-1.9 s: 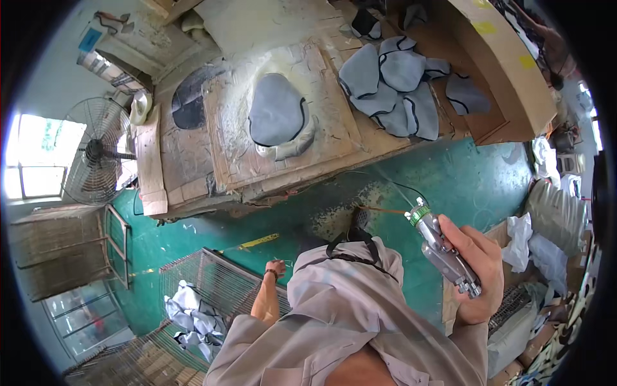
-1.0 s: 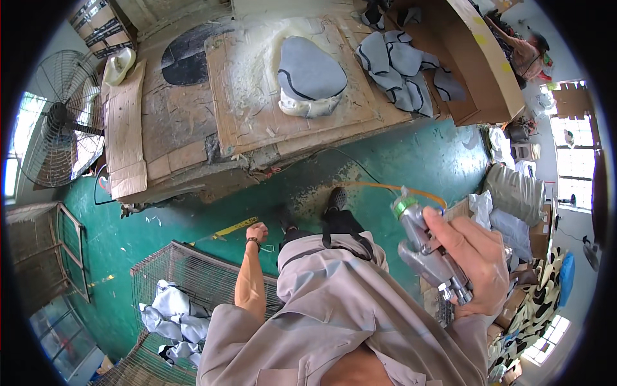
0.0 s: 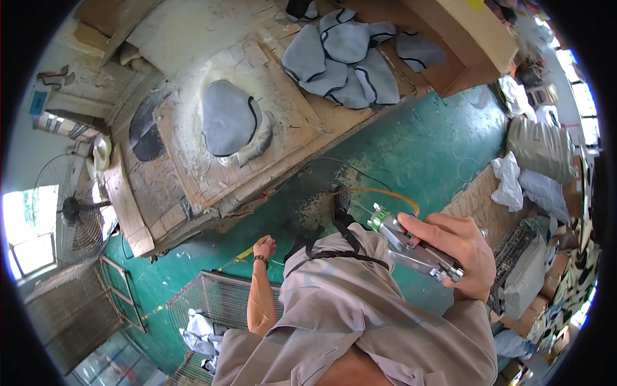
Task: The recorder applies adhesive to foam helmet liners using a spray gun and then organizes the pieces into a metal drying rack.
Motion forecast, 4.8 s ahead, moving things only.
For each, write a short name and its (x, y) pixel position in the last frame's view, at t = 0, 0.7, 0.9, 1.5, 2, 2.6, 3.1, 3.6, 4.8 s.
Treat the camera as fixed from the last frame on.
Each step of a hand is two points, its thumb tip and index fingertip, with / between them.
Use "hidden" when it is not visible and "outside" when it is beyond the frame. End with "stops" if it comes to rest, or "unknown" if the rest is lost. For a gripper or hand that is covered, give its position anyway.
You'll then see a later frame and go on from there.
metal spray gun with green collar: (415, 247) (392, 177) (359, 210) (350, 242) (384, 211) (439, 225) (452, 217) (458, 217) (237, 322)
gray foam liner with black trim: (228, 118) (228, 118) (228, 118) (228, 118) (228, 118) (220, 120) (275, 30) (401, 73) (396, 73)
left hand: (270, 237)/(271, 235) (282, 256)/(282, 255) (277, 248)/(277, 247) (253, 223)/(252, 218) (207, 159)/(192, 151) (205, 150)/(199, 146) (260, 28)/(249, 23) (395, 91)/(388, 78) (248, 256)/(250, 254)
right hand: (424, 270)/(408, 213) (407, 195)/(375, 135) (370, 231)/(332, 169) (362, 259)/(341, 202) (389, 225)/(369, 165) (441, 240)/(433, 190) (455, 238)/(454, 190) (451, 232)/(461, 192) (251, 329)/(216, 294)

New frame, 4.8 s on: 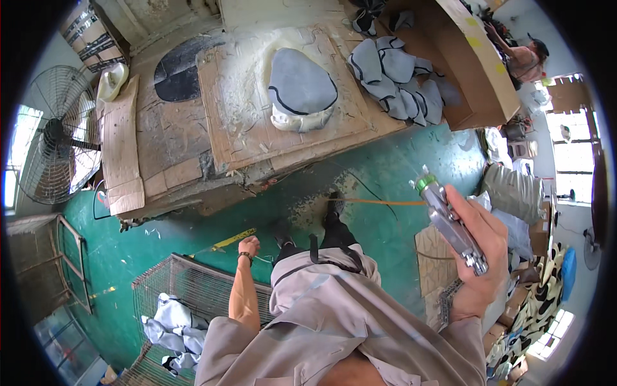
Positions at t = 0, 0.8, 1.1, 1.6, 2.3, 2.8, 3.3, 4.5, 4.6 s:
metal spray gun with green collar: (450, 224) (400, 298) (462, 247) (495, 185) (494, 163) (500, 162) (486, 144) (484, 205) (481, 212)
gray foam liner with black trim: (302, 82) (302, 82) (302, 82) (302, 82) (302, 82) (298, 82) (304, 78) (169, 85) (169, 85)
left hand: (257, 237)/(258, 236) (260, 241)/(263, 241) (273, 139)/(265, 132) (277, 111)/(270, 100) (263, 131)/(254, 121) (282, 113)/(278, 103) (287, 105)/(284, 100) (245, 223)/(243, 220) (260, 252)/(260, 249)
right hand: (454, 234)/(453, 186) (408, 301)/(406, 262) (458, 257)/(465, 217) (503, 200)/(489, 165) (492, 176)/(491, 139) (502, 167)/(499, 139) (496, 168)/(478, 122) (479, 214)/(480, 177) (480, 224)/(477, 187)

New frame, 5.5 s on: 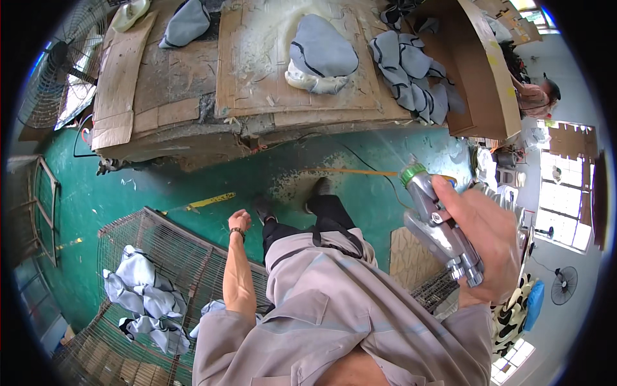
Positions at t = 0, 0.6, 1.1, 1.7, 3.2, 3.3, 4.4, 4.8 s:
metal spray gun with green collar: (441, 224) (491, 198) (503, 152) (497, 123) (496, 138) (491, 139) (496, 172) (496, 146)
gray foam liner with black trim: (323, 46) (323, 46) (323, 46) (323, 46) (325, 44) (324, 44) (181, 64) (181, 64)
left hand: (246, 212)/(246, 210) (260, 218)/(257, 217) (275, 224)/(274, 222) (300, 124)/(293, 118) (303, 68)/(302, 59) (300, 66)/(298, 56) (204, 162)/(193, 152) (250, 220)/(244, 217)
right hand: (443, 230)/(444, 176) (487, 208)/(491, 176) (510, 167)/(497, 134) (497, 135)/(498, 101) (488, 155)/(490, 114) (485, 156)/(487, 114) (500, 178)/(498, 143) (498, 163)/(498, 114)

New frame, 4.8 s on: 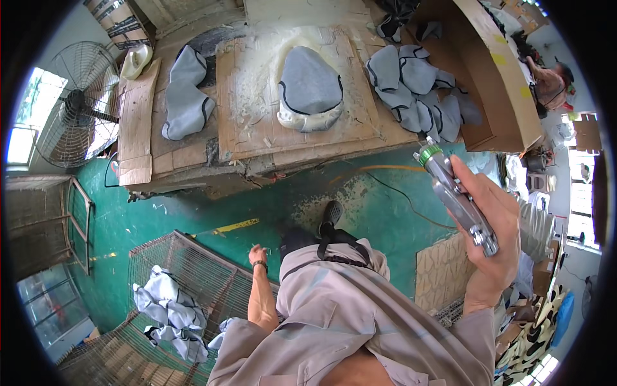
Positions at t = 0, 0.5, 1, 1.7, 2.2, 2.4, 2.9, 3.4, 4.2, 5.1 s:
metal spray gun with green collar: (457, 199) (337, 296) (435, 272) (488, 169) (484, 170) (484, 186) (438, 176) (421, 164) (462, 197) (336, 320)
gray foam liner with black trim: (310, 81) (310, 81) (310, 81) (310, 81) (310, 81) (310, 80) (263, 63) (153, 123) stops
left hand: (265, 248)/(260, 245) (260, 246)/(257, 242) (261, 253)/(259, 251) (278, 219)/(274, 215) (296, 111)/(292, 100) (296, 108)/(293, 102) (224, 55)/(223, 50) (150, 154)/(142, 149) (264, 253)/(260, 250) (258, 255)/(256, 252)
right hand: (461, 219)/(460, 154) (350, 299)/(324, 253) (435, 281)/(437, 241) (484, 179)/(489, 146) (494, 188)/(484, 137) (486, 201)/(483, 154) (432, 190)/(431, 148) (416, 186)/(416, 130) (462, 216)/(462, 161) (347, 325)/(334, 286)

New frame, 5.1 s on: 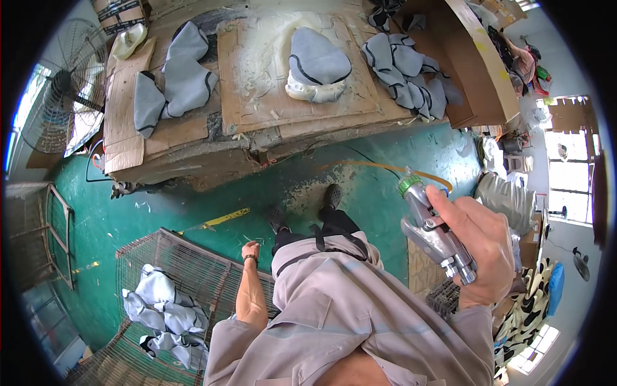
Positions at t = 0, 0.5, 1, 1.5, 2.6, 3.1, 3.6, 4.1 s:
metal spray gun with green collar: (435, 228) (491, 195) (501, 145) (496, 124) (504, 143) (485, 136) (484, 106) (500, 138)
gray foam liner with black trim: (319, 57) (319, 57) (319, 57) (319, 57) (323, 53) (254, 38) (189, 112) (194, 114)
left hand: (257, 242)/(254, 239) (266, 223)/(263, 220) (281, 226)/(277, 223) (279, 181)/(274, 177) (308, 63)/(306, 59) (232, 52)/(233, 43) (181, 147)/(171, 133) (238, 207)/(229, 197)
right hand: (438, 237)/(438, 181) (488, 200)/(492, 165) (501, 153)/(497, 126) (497, 135)/(490, 100) (503, 158)/(499, 123) (487, 145)/(479, 115) (484, 122)/(477, 83) (494, 154)/(491, 112)

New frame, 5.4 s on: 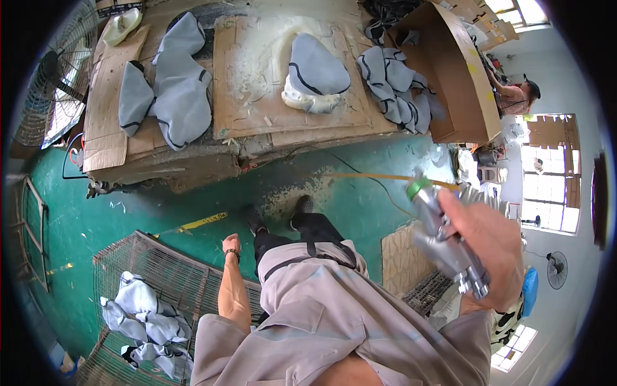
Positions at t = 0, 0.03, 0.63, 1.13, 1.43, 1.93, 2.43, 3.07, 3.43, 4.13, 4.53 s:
metal spray gun with green collar: (446, 237) (444, 241) (487, 206) (491, 170) (491, 155) (490, 132) (474, 121) (488, 136) (494, 157) (493, 170) (488, 160)
gray foam liner with black trim: (318, 66) (318, 66) (318, 66) (318, 65) (316, 64) (323, 62) (320, 65) (320, 65) (320, 65) (326, 63) (320, 45)
left hand: (235, 240)/(236, 233) (235, 240)/(236, 234) (253, 194)/(250, 187) (321, 83)/(302, 75) (319, 89)/(302, 78) (329, 87)/(316, 73) (290, 165)/(291, 159) (268, 180)/(267, 174) (289, 135)/(284, 127) (308, 66)/(305, 61) (292, 38)/(290, 32)
right hand: (445, 241)/(448, 187) (445, 245)/(449, 192) (483, 217)/(487, 182) (488, 180)/(490, 153) (486, 160)/(490, 136) (491, 142)/(485, 111) (474, 139)/(466, 96) (488, 148)/(481, 117) (488, 166)/(488, 136) (490, 179)/(492, 150) (488, 168)/(483, 142)

